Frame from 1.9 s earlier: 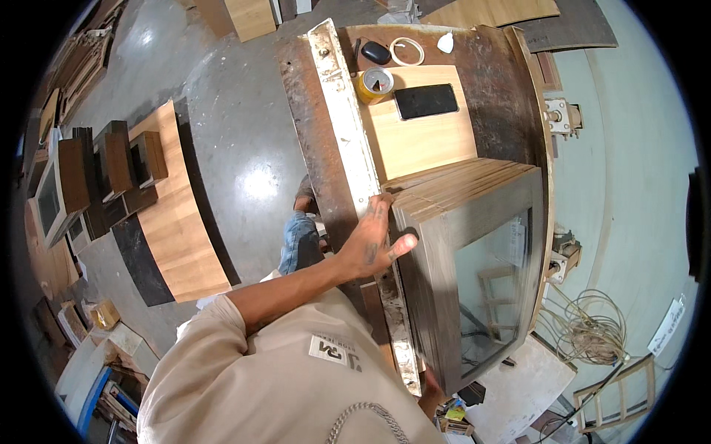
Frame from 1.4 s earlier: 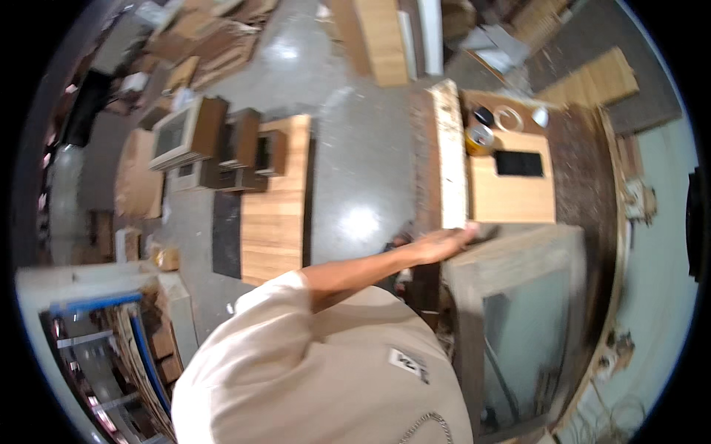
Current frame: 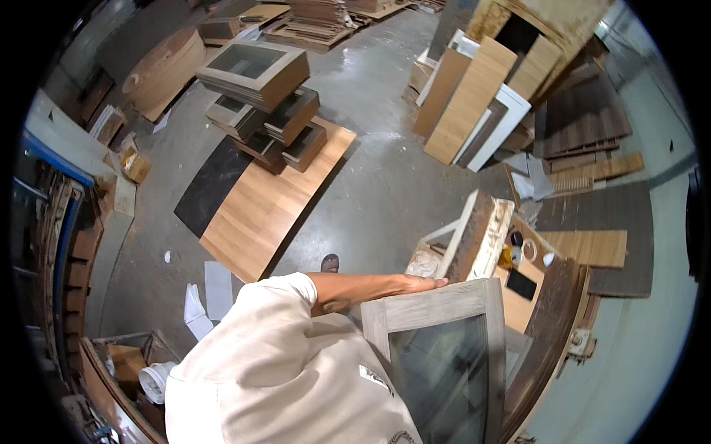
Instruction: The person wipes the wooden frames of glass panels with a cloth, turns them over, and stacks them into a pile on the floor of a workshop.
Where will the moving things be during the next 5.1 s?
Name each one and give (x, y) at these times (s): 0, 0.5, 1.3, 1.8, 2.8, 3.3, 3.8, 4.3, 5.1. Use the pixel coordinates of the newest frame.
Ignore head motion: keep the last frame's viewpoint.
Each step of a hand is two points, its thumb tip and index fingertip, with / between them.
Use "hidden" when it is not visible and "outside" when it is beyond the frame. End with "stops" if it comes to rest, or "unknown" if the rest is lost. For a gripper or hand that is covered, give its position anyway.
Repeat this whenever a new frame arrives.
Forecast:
stack of grey wood-framed glass panels: (439, 372) (402, 277) (395, 155) (341, 85) (233, 52) (227, 57) (227, 57) (227, 57) hidden
left hand: (450, 278)/(445, 292) (362, 169)/(376, 192) (328, 111)/(338, 129) (267, 96)/(283, 106) (206, 113)/(217, 107) (350, 219)/(362, 216) (383, 209)/(385, 205) (375, 327)/(379, 313) outside
right hand: (497, 365)/(486, 359) (495, 285)/(482, 282) (471, 142)/(460, 149) (421, 64)/(414, 73) (284, 17)/(281, 25) (337, 73)/(341, 80) (329, 122)/(336, 122) (255, 221)/(260, 221) (185, 360)/(197, 353)

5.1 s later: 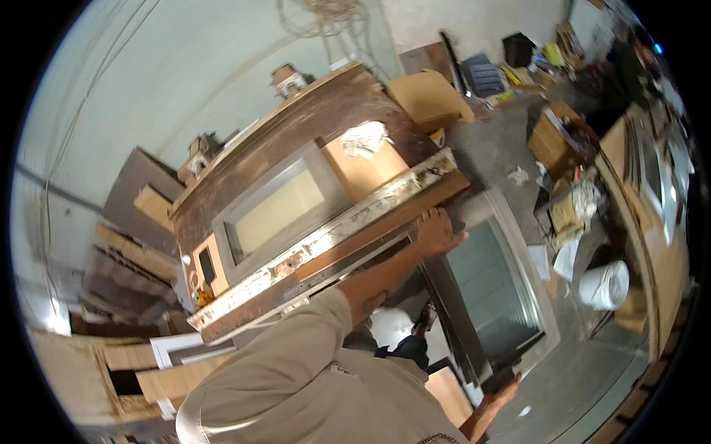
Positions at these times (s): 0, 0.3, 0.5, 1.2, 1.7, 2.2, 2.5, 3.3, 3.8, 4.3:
grey wood-framed glass panel: (491, 289) (470, 274) (365, 200) (270, 166) stops
left hand: (463, 231)/(439, 214) (387, 233)/(379, 224) (274, 203)/(279, 207) (236, 195)/(233, 206) (244, 197)/(227, 194) (238, 199)/(222, 193) (239, 201)/(221, 194) (236, 199)/(220, 191) (238, 199)/(222, 194) (235, 192)/(223, 196)
right hand: (522, 371)/(510, 366) (551, 353)/(546, 353) (503, 259)/(506, 266) (324, 138)/(343, 129) (317, 135)/(318, 119) (315, 138)/(314, 122) stops

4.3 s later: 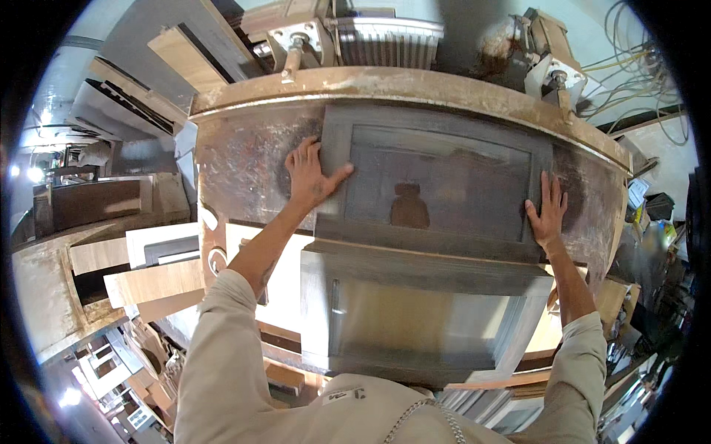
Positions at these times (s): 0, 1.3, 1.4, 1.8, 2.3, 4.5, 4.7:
grey wood-framed glass panel: (437, 183) (430, 179) (446, 175) (441, 228) (432, 318) (428, 325) (428, 325)
left hand: (349, 168)/(316, 143) (289, 152)/(269, 142) (349, 146)/(330, 138) (227, 252)/(232, 205) (304, 305)/(305, 290) (304, 342)/(313, 350) (320, 352)/(326, 352)
right hand: (528, 201)/(544, 174) (521, 193)/(541, 168) (535, 183)/(552, 171) (627, 272)/(620, 242) (543, 345)/(549, 324) unknown

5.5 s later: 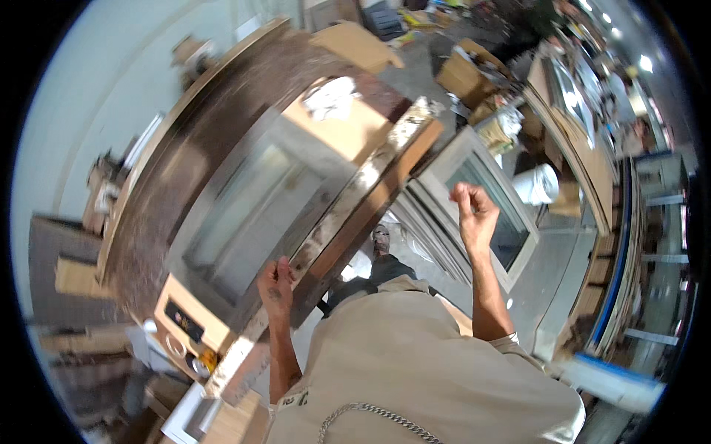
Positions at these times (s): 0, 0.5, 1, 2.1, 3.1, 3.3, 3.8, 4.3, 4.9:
grey wood-framed glass panel: (485, 208) (489, 206) (481, 211) (177, 167) (179, 154) (186, 161) (177, 160) (175, 166) (177, 167)
left hand: (286, 261)/(291, 270) (438, 180)/(415, 161) (454, 179)/(415, 167) (170, 217)/(148, 226) (169, 224)/(145, 224) (169, 224)/(145, 224) (171, 224)/(147, 226) (173, 222)/(149, 227) (148, 212)/(155, 224)
right hand: (465, 192)/(461, 196) (509, 273)/(504, 280) (527, 255)/(521, 260) (245, 109)/(246, 86) (242, 116)/(237, 95) unknown

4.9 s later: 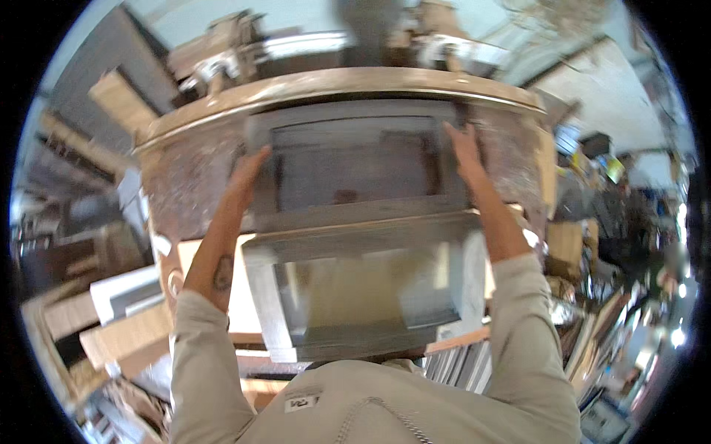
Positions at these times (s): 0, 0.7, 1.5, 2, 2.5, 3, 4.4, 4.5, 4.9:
grey wood-framed glass panel: (355, 163) (373, 284) (377, 260) (369, 266) (369, 256) (366, 243) (391, 289) (385, 271) (377, 293)
left hand: (264, 148)/(256, 153) (248, 303)/(249, 307) (288, 297)/(265, 290) (282, 302)/(243, 286) (286, 306)/(253, 304) (289, 306)/(254, 304) (272, 310)/(238, 305) (264, 305)/(229, 300) (268, 310)/(231, 304)
right hand: (448, 127)/(469, 127) (502, 291)/(499, 281) (478, 281)/(486, 273) (471, 278)/(477, 252) (471, 267)/(479, 247) (475, 266)/(484, 245) (474, 286)/(481, 270) (484, 301)/(491, 288) (510, 354)/(519, 353)

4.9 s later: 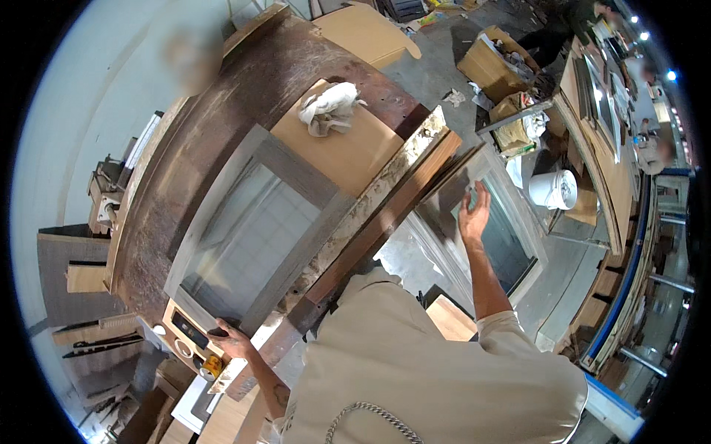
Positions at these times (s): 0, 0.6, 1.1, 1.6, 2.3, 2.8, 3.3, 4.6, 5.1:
grey wood-framed glass panel: (497, 230) (486, 224) (447, 234) (312, 176) (157, 192) (167, 195) (190, 169) (195, 173) (206, 180)
left hand: (219, 320)/(205, 335) (305, 268)/(301, 247) (424, 217)/(428, 219) (251, 241)/(265, 203) (150, 250)/(158, 263) (173, 237)/(150, 244) (171, 233)/(154, 234) (166, 238)/(147, 246) (167, 239)/(147, 246)
right hand: (465, 195)/(475, 186) (468, 244)/(477, 225) (506, 253)/(508, 252) (511, 188)/(494, 192) (239, 98)/(265, 88) (232, 121)/(227, 96) (231, 131)/(230, 103) (225, 134)/(222, 109) unknown

